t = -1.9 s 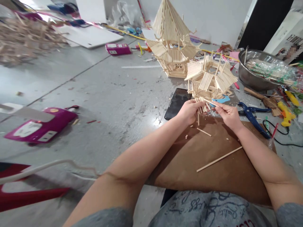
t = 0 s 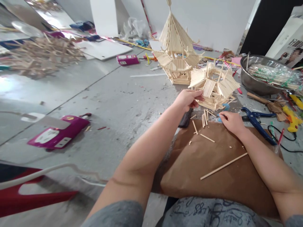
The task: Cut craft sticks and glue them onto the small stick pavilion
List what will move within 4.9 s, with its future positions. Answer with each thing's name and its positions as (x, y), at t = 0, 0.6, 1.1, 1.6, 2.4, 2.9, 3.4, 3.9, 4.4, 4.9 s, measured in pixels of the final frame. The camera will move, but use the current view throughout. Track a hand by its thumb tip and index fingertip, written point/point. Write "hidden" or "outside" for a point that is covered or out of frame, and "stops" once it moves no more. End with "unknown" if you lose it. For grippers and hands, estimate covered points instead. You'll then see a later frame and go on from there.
short wooden stick: (207, 138) (207, 138) (207, 138) (207, 138) (208, 136) (221, 116) (212, 108) (217, 101) (214, 97) (213, 97)
short wooden stick: hidden hidden hidden (219, 129) (215, 122) stops
left hand: (205, 90)/(203, 96) (205, 90)/(203, 95) (201, 92)/(200, 97) (215, 130)/(211, 132) (213, 127)/(212, 129) (215, 121)/(211, 127) (213, 100)/(213, 105) (215, 99)/(213, 102) (214, 97)/(212, 101) (215, 99)/(211, 101)
right hand: (221, 116)/(219, 116) (221, 116)/(219, 115) (226, 114)/(224, 115) (237, 156)/(234, 154) (215, 136)/(216, 136) (227, 113)/(226, 112) (223, 117)/(220, 116) (227, 104)/(221, 99) (219, 102)/(214, 90) (219, 100)/(214, 90)

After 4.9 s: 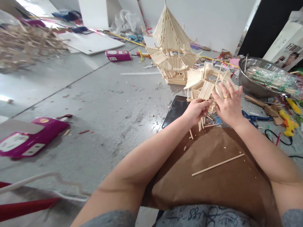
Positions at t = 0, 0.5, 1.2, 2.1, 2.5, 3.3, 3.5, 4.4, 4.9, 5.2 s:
blue pipe cutter: (252, 119) (252, 119) (252, 119) (252, 122) (252, 122) (300, 101) (292, 114) (273, 129) (266, 139) (269, 137)
long wooden stick: (218, 165) (218, 165) (216, 165) (226, 116) (225, 111) (220, 139) (221, 145) (216, 135) (223, 144) (224, 146)
short wooden stick: (211, 100) (212, 100) (222, 143) (222, 145) (222, 145) (222, 145) (225, 145) (224, 127) (232, 136) (235, 138)
left hand: (213, 101)/(208, 104) (212, 100)/(210, 105) (216, 146)/(211, 146) (220, 121)/(219, 125) (220, 116)/(219, 120) (213, 142)/(216, 139) (222, 147)/(217, 140) (221, 127)/(222, 133) (230, 136)/(229, 143) (231, 139)/(229, 145)
right hand: (217, 103)/(211, 93) (217, 104)/(212, 92) (227, 161)/(227, 162) (252, 118)/(253, 116) (249, 130)/(256, 130) (287, 112)/(288, 111) (280, 123)/(273, 118) (268, 141)/(268, 131) (261, 143)/(255, 140) (247, 138)/(250, 135)

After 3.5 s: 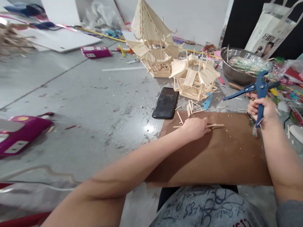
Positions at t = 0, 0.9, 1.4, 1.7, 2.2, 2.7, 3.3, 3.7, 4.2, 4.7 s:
blue pipe cutter: (261, 90) (247, 103) (239, 110) (243, 110) (246, 111) (248, 110) (248, 110) (247, 110) (247, 111) (251, 106)
long wooden stick: (207, 126) (200, 116) (206, 122) (207, 123) (214, 130) (214, 136) (215, 136) (214, 135) (213, 133) (209, 125)
short wooden stick: (211, 126) (207, 109) (214, 115) (217, 116) (223, 124) (226, 123) (226, 122) (226, 122) (226, 122) (220, 111)
left hand: (209, 129)/(205, 125) (206, 111)/(207, 115) (214, 117)/(214, 123) (215, 119)/(214, 125) (220, 122)/(225, 122) (224, 128)/(226, 129) (222, 128)/(222, 129) (221, 128)/(221, 132) (220, 126)/(219, 131) (214, 119)/(214, 124)
right hand: (255, 100)/(249, 98) (246, 116)/(245, 108) (238, 117)/(233, 115) (228, 116)/(231, 114) (227, 117)/(230, 112) (229, 116)/(233, 111) (229, 115)/(233, 110) (229, 115)/(232, 111) (230, 114)/(234, 110) (240, 108)/(239, 106)

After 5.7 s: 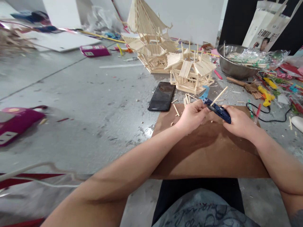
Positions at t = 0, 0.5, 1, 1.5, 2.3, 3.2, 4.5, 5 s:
left hand: (214, 108)/(206, 114) (215, 110)/(211, 113) (214, 109)/(211, 114) (208, 107)/(206, 113) (212, 106)/(210, 113) (212, 107)/(211, 113) stops
right hand: (224, 121)/(218, 109) (224, 122)/(220, 114) (223, 122)/(221, 114) (221, 119)/(221, 114) (223, 120)/(222, 114) (222, 119)/(221, 109) stops

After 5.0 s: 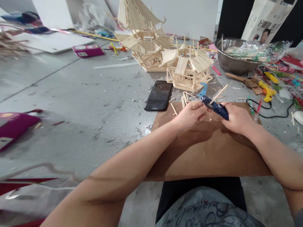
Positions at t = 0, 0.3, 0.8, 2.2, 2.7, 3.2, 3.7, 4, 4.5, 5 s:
blue pipe cutter: (217, 108) (217, 108) (216, 108) (230, 101) stops
long wooden stick: (210, 104) (209, 104) (209, 103) (207, 108) (211, 113) (212, 116) (207, 106) (208, 107) (209, 108) (211, 113)
short cut stick piece: hidden hidden hidden hidden hidden hidden (214, 113) (217, 111) (215, 112) (217, 108)
left hand: (211, 106)/(209, 113) (211, 106)/(210, 112) (212, 104)/(209, 112) (208, 110)/(208, 111) (211, 115)/(207, 119) (214, 119)/(209, 125) (210, 108)/(213, 108) (209, 109)/(209, 112) (208, 111)/(207, 119) (215, 114)/(212, 123)
right hand: (223, 118)/(220, 106) (222, 116)/(220, 106) (221, 117)/(220, 111) (229, 101)/(237, 85) (215, 115)/(216, 115) (216, 117)/(216, 119) (217, 112)/(210, 110) (225, 103)/(221, 100) (219, 112)/(219, 113) (216, 110)/(219, 99)

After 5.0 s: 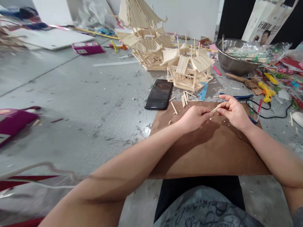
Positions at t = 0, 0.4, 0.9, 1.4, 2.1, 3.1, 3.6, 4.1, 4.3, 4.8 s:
long wooden stick: (211, 112) (212, 112) (212, 112) (212, 113) (212, 110) (209, 119) (207, 124) stops
short cut stick piece: (217, 108) (217, 108) (218, 108) (217, 108) (218, 106) (217, 103) (203, 91) (198, 75) (196, 75) (189, 75)
left hand: (215, 113)/(212, 122) (215, 114)/(217, 117) (214, 113)/(217, 117) (211, 115)/(214, 118) (210, 112)/(210, 118) (205, 116)/(204, 118) (199, 94)/(198, 99) (189, 78)/(189, 85) (187, 74)/(188, 81) (188, 71)/(187, 81)
right hand: (216, 110)/(219, 98) (217, 108)/(221, 98) (220, 104)/(225, 99) (223, 101)/(230, 98) (225, 100)/(232, 96) (224, 98)/(229, 93) (205, 82)/(211, 78) (205, 69)/(207, 68) (204, 74)/(199, 74) (191, 80)/(184, 76)

